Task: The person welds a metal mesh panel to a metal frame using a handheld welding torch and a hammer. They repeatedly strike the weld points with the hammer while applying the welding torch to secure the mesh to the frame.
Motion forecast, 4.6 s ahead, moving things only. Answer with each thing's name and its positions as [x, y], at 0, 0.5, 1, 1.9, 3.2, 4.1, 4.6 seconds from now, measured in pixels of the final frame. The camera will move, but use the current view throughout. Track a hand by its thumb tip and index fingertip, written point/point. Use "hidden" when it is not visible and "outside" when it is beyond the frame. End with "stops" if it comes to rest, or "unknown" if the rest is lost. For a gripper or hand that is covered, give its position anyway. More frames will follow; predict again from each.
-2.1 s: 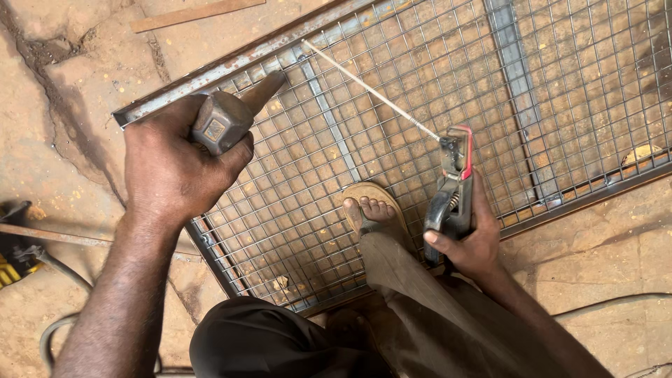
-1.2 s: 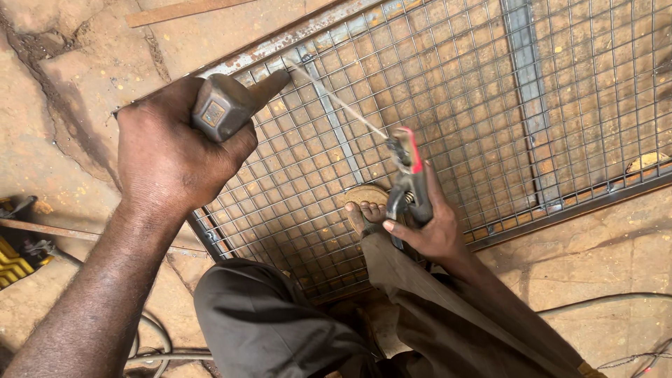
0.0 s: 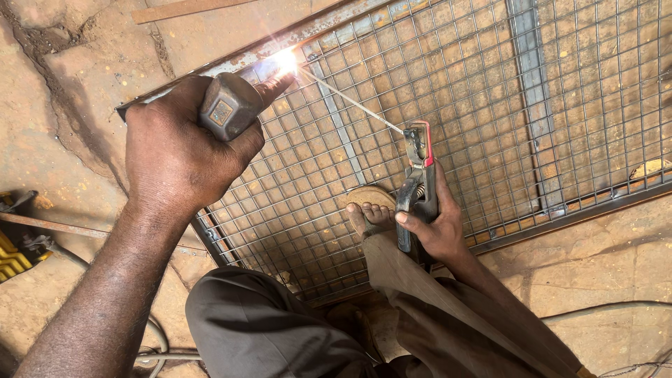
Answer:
hammer with wooden handle: [240, 101] [242, 102] [242, 102] [232, 128] [300, 160] [295, 181] [320, 171]
red and black welding electrode holder with rod: [418, 181] [422, 179] [416, 179] [498, 224] [478, 242] [491, 258] [475, 247]
left hand: [256, 124]/[225, 98] [256, 126]/[230, 95] [257, 121]/[230, 94] [244, 138]/[213, 119] [304, 174]/[287, 143] [293, 217]/[282, 169] [311, 200]/[313, 158]
right hand: [399, 215]/[429, 158] [405, 211]/[432, 156] [397, 217]/[432, 156] [469, 266]/[517, 207] [465, 287]/[499, 224] [463, 298]/[513, 242] [456, 294]/[493, 229]

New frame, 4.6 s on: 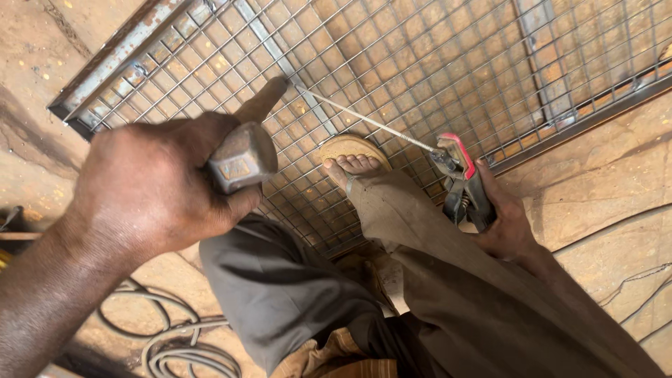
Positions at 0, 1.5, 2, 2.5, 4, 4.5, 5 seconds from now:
hammer with wooden handle: [247, 142] [245, 140] [240, 137] [230, 130] outside [234, 25] [209, 35]
red and black welding electrode holder with rod: [465, 182] [458, 171] [460, 165] [492, 163] [473, 137] [446, 86] [438, 86]
left hand: [245, 177]/[233, 128] [252, 179]/[233, 123] [250, 175]/[226, 122] [240, 153]/[211, 118] [203, 39]/outside [226, 79]/[211, 9] [198, 83]/[200, 9]
right hand: [450, 234]/[482, 158] [444, 221]/[472, 151] [443, 214]/[469, 147] [468, 213]/[491, 145] [455, 169]/[488, 99] [415, 126]/[456, 48] [412, 141]/[449, 63]

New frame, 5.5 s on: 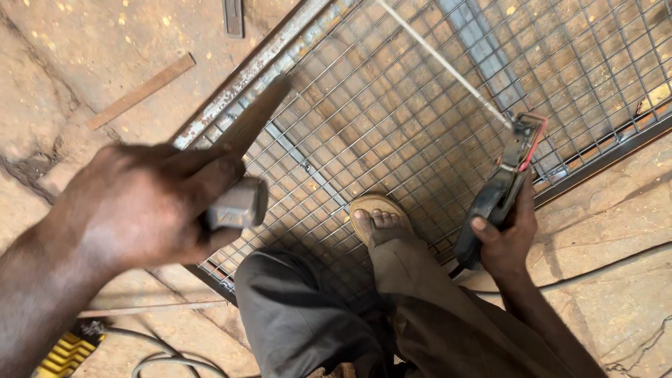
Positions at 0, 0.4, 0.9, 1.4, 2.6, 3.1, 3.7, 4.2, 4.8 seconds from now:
hammer with wooden handle: [237, 168] [272, 100] [313, 77] [336, 75] [323, 77] stops
red and black welding electrode holder with rod: [505, 184] [506, 215] [397, 192] [391, 193] [398, 189] [403, 187] [404, 187] [405, 185] [418, 208]
left hand: [228, 209]/[223, 172] [276, 134]/[259, 105] [299, 106]/[287, 91] [322, 107]/[297, 93] [308, 119]/[287, 68] [310, 122]/[283, 66] [310, 121]/[285, 67] [312, 118]/[283, 66] [309, 112]/[281, 66]
right hand: [475, 218]/[520, 164] [488, 261]/[513, 183] [381, 239]/[416, 167] [377, 240]/[408, 170] [382, 232]/[415, 166] [387, 227]/[415, 162] [388, 226]/[419, 162] [387, 225]/[417, 161] [410, 255]/[431, 180]

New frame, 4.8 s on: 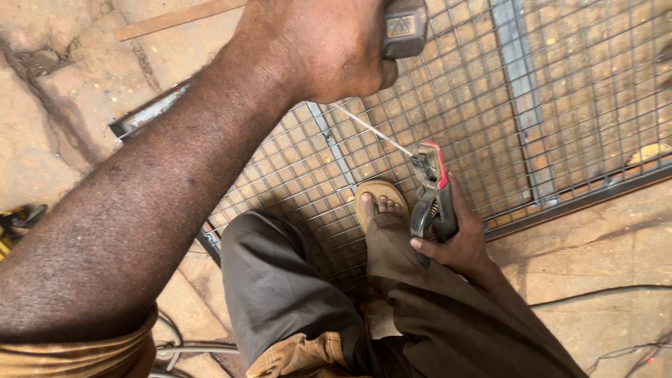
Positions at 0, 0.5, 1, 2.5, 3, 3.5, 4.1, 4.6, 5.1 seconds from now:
hammer with wooden handle: [404, 29] [401, 30] hidden [308, 319] [328, 309] [320, 307] [341, 308] stops
red and black welding electrode holder with rod: [433, 196] [563, 221] [632, 322] [487, 291] [488, 287] [477, 282] [477, 282] [478, 275] [478, 276]
left hand: [379, 66]/[369, 12] [385, 52]/[372, 41] [321, 146]/[318, 116] [310, 356]/[289, 322] [332, 330]/[313, 295] [330, 340]/[312, 299] [357, 341]/[337, 293] [351, 348]/[323, 297] [353, 345]/[325, 299]
right hand: [413, 239]/[451, 172] [542, 251]/[562, 204] outside/[651, 303] [473, 323]/[499, 267] [473, 326]/[503, 273] [469, 322]/[491, 267] [471, 321]/[490, 265] [474, 314]/[488, 258] [472, 314]/[490, 259]

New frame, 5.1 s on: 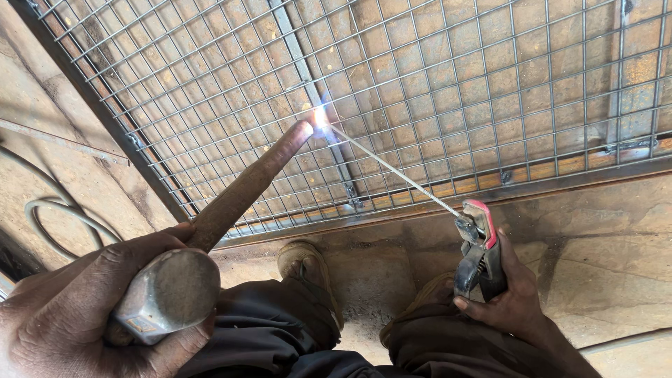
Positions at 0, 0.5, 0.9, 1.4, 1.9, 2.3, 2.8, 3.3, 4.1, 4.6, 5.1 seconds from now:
hammer with wooden handle: [192, 255] [193, 244] [186, 247] [178, 331] [186, 341] [187, 338] [174, 340] [183, 341] [180, 345] stops
red and black welding electrode holder with rod: [478, 250] [497, 248] [575, 290] [582, 308] [525, 292] [520, 283] [419, 306] [406, 297] [407, 302] [430, 273] [410, 288]
left hand: [209, 313]/[174, 235] [211, 314]/[197, 253] [202, 268]/[174, 245] [186, 371]/[166, 320] outside/[180, 327] outside/[191, 331] outside/[179, 340] outside/[184, 349] outside/[183, 352] outside/[182, 353] outside/[179, 356]
right hand: [457, 298]/[501, 230] [470, 298]/[519, 230] [538, 328]/[588, 273] [554, 338]/[598, 293] [494, 337]/[540, 267] [488, 332]/[534, 261] [425, 346]/[427, 282] [410, 338]/[410, 273] [411, 345]/[409, 279] [419, 335]/[424, 268] [415, 339]/[414, 267]

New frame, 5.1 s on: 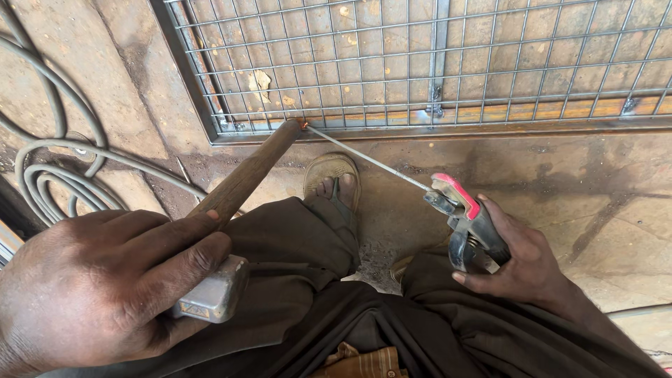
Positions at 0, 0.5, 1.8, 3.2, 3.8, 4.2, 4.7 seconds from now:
red and black welding electrode holder with rod: [468, 222] [454, 243] [486, 228] [471, 220] [469, 217] [504, 212] [511, 214]
left hand: [200, 302]/[219, 241] [213, 308]/[214, 243] [212, 316]/[216, 245] [203, 324]/[216, 243] [206, 328]/[218, 243] [211, 310]/[218, 241] [208, 299]/[219, 228]
right hand: [459, 276]/[484, 198] [466, 280]/[475, 217] [476, 277]/[501, 195] [461, 275]/[485, 192] [459, 273]/[483, 191] [477, 266]/[515, 188] [482, 266]/[525, 192]

